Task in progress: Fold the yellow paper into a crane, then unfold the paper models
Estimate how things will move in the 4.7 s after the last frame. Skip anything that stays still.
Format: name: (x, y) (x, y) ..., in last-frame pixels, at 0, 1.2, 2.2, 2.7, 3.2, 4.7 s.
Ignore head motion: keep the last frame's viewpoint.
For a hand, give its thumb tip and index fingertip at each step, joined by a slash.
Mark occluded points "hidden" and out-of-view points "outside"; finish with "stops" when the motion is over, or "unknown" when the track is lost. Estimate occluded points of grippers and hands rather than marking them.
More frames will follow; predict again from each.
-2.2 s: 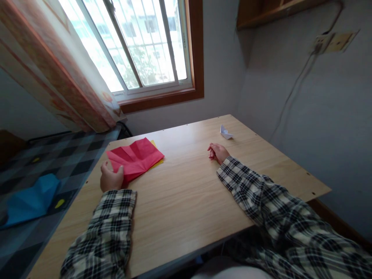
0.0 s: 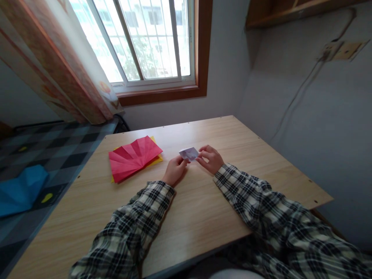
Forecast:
left hand: (189, 158)/(191, 162) (188, 159)/(188, 166) (189, 163)/(186, 169) (190, 165)/(187, 167) (184, 162)/(188, 154) (183, 156)/(183, 156)
right hand: (196, 159)/(198, 160) (201, 150)/(201, 151) (192, 160)/(194, 158) (194, 158)/(195, 160) (197, 154)/(199, 161) (198, 156)/(210, 136)

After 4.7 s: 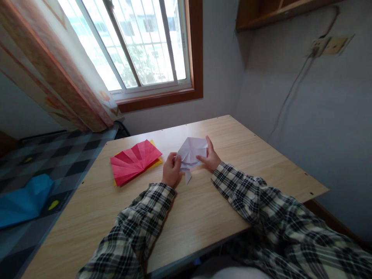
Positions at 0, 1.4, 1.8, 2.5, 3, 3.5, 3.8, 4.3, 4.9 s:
white origami paper: (192, 154) (194, 154) (195, 158) (183, 166) (182, 167) (181, 151) (188, 148) (201, 163) (204, 177)
left hand: (181, 157)/(181, 157) (183, 156)/(186, 158) (187, 160)/(187, 160) (159, 151)/(160, 154) (162, 151)/(162, 154) (153, 151)/(153, 155) (164, 153)/(160, 155) (178, 156)/(172, 149) (186, 157)/(187, 157)
right hand: (195, 156)/(206, 137) (199, 149)/(198, 148) (199, 149)/(197, 150) (205, 143)/(204, 148) (193, 161)/(201, 167) (208, 142)/(209, 146) (213, 140)/(213, 142) (216, 143)/(216, 143) (213, 149)/(213, 149)

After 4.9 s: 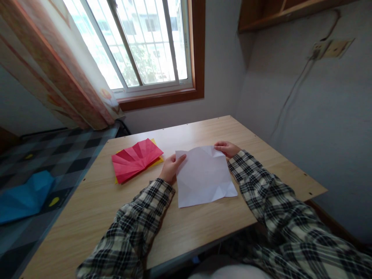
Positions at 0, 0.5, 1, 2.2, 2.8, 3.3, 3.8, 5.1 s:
white origami paper: (204, 176) (193, 165) (186, 159) (133, 160) stops
left hand: (186, 156)/(188, 157) (171, 149)/(174, 157) (162, 148)/(166, 155) (109, 164)/(88, 161) (148, 161)/(143, 157) (178, 167)/(179, 156) (188, 170)/(187, 155) unknown
right hand: (213, 148)/(213, 149) (208, 143)/(207, 143) (205, 146)/(207, 153) (207, 145)/(209, 154) (207, 147)/(208, 155) (209, 147)/(207, 144) (207, 156)/(205, 144) unknown

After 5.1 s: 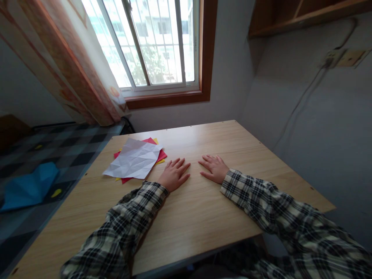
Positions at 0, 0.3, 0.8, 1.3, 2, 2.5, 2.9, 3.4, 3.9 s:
white origami paper: (134, 159) (134, 159) (134, 159) (134, 159) (133, 158) (136, 149) (185, 149) (198, 165) (197, 159)

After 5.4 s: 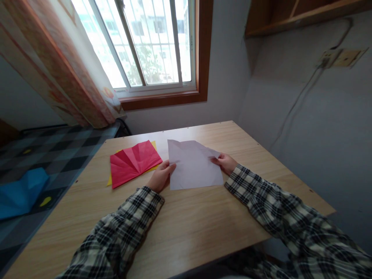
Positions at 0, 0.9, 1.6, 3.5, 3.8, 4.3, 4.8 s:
left hand: (178, 165)/(180, 162) (175, 164)/(176, 159) (175, 165)/(173, 164) (176, 165)/(173, 156) (176, 164)/(172, 156) (175, 164)/(173, 158) (174, 163)/(173, 159)
right hand: (211, 160)/(208, 158) (211, 159)/(210, 156) (213, 159)/(212, 157) (213, 151)/(209, 151) (211, 155)/(206, 158) (208, 165)/(204, 163) (208, 161)/(206, 162)

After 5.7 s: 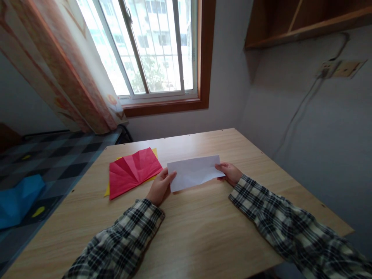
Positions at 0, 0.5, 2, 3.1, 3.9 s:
left hand: (177, 172)/(179, 168) (179, 174)/(179, 173) (181, 175)/(179, 181) (185, 181)/(184, 179) (181, 177)/(182, 173)
right hand: (213, 166)/(212, 168) (213, 165)/(212, 168) (211, 171)/(215, 175) (213, 167)/(212, 170) (213, 166)/(212, 172)

